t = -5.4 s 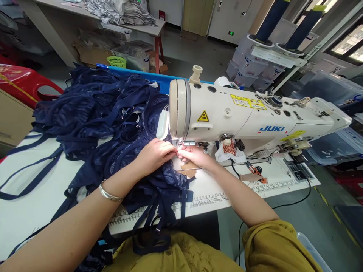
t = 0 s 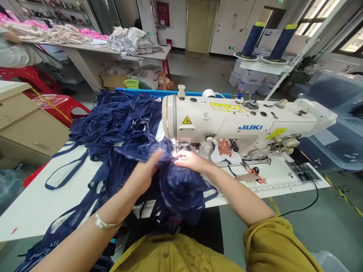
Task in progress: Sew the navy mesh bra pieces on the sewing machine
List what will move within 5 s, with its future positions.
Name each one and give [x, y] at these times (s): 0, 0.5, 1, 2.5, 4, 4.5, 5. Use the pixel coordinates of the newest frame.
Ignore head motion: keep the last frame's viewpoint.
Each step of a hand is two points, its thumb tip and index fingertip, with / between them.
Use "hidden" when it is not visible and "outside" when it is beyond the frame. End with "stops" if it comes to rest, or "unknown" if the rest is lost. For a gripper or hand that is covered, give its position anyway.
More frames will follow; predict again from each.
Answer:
left hand: [162, 152]/[163, 149] [158, 132]/[157, 121] [170, 143]/[172, 140] [169, 155]/[180, 153] [174, 155]/[179, 153] stops
right hand: [172, 164]/[174, 160] [178, 156]/[175, 153] [182, 156]/[179, 157] [183, 150]/[185, 152] [183, 149]/[184, 150] [183, 150]/[186, 155] [183, 149]/[186, 154]

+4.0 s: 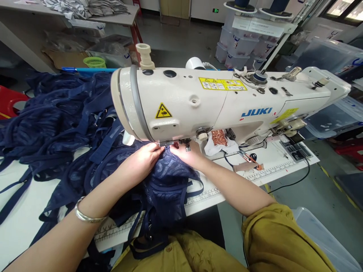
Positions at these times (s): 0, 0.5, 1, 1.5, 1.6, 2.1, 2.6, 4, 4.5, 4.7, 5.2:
navy mesh bra: [160, 183] [161, 182] [161, 182] [162, 182] [163, 182] [163, 182] [162, 181] [142, 183] [148, 186] [146, 185] [146, 190]
left hand: [159, 155]/[166, 150] [160, 155]/[166, 151] [159, 156]/[166, 151] [158, 156]/[166, 150] [158, 156]/[166, 150] [158, 156]/[166, 151] [160, 155]/[167, 152] [130, 150]/[152, 145] [160, 155]/[161, 146] [153, 153]/[158, 146] [160, 155]/[163, 152]
right hand: [170, 145]/[171, 144] [170, 145]/[174, 150] [170, 145]/[174, 149] [170, 145]/[173, 146] [171, 145]/[173, 146] [171, 146]/[173, 146] [170, 146]/[173, 145] [200, 128]/[196, 124] [211, 125]/[207, 123] [207, 125]/[202, 122] [158, 155]/[163, 152]

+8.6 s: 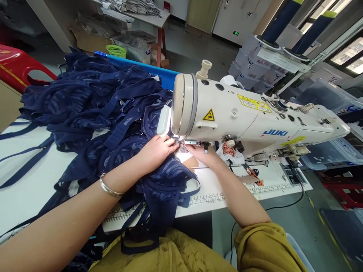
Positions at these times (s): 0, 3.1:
navy mesh bra: [161, 180] [114, 160]
left hand: [170, 150]/[178, 146] [60, 255]/[27, 264]
right hand: [185, 144]/[181, 144] [186, 151]/[186, 150]

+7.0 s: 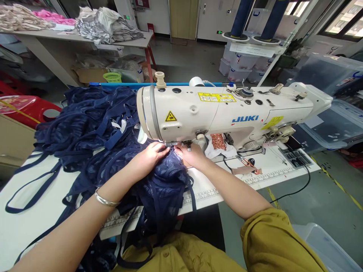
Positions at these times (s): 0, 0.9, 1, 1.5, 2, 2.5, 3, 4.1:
navy mesh bra: [159, 185] [152, 180] stops
left hand: [163, 154]/[170, 150] [132, 155]/[152, 146] [138, 154]/[153, 147] [155, 155]/[167, 151] stops

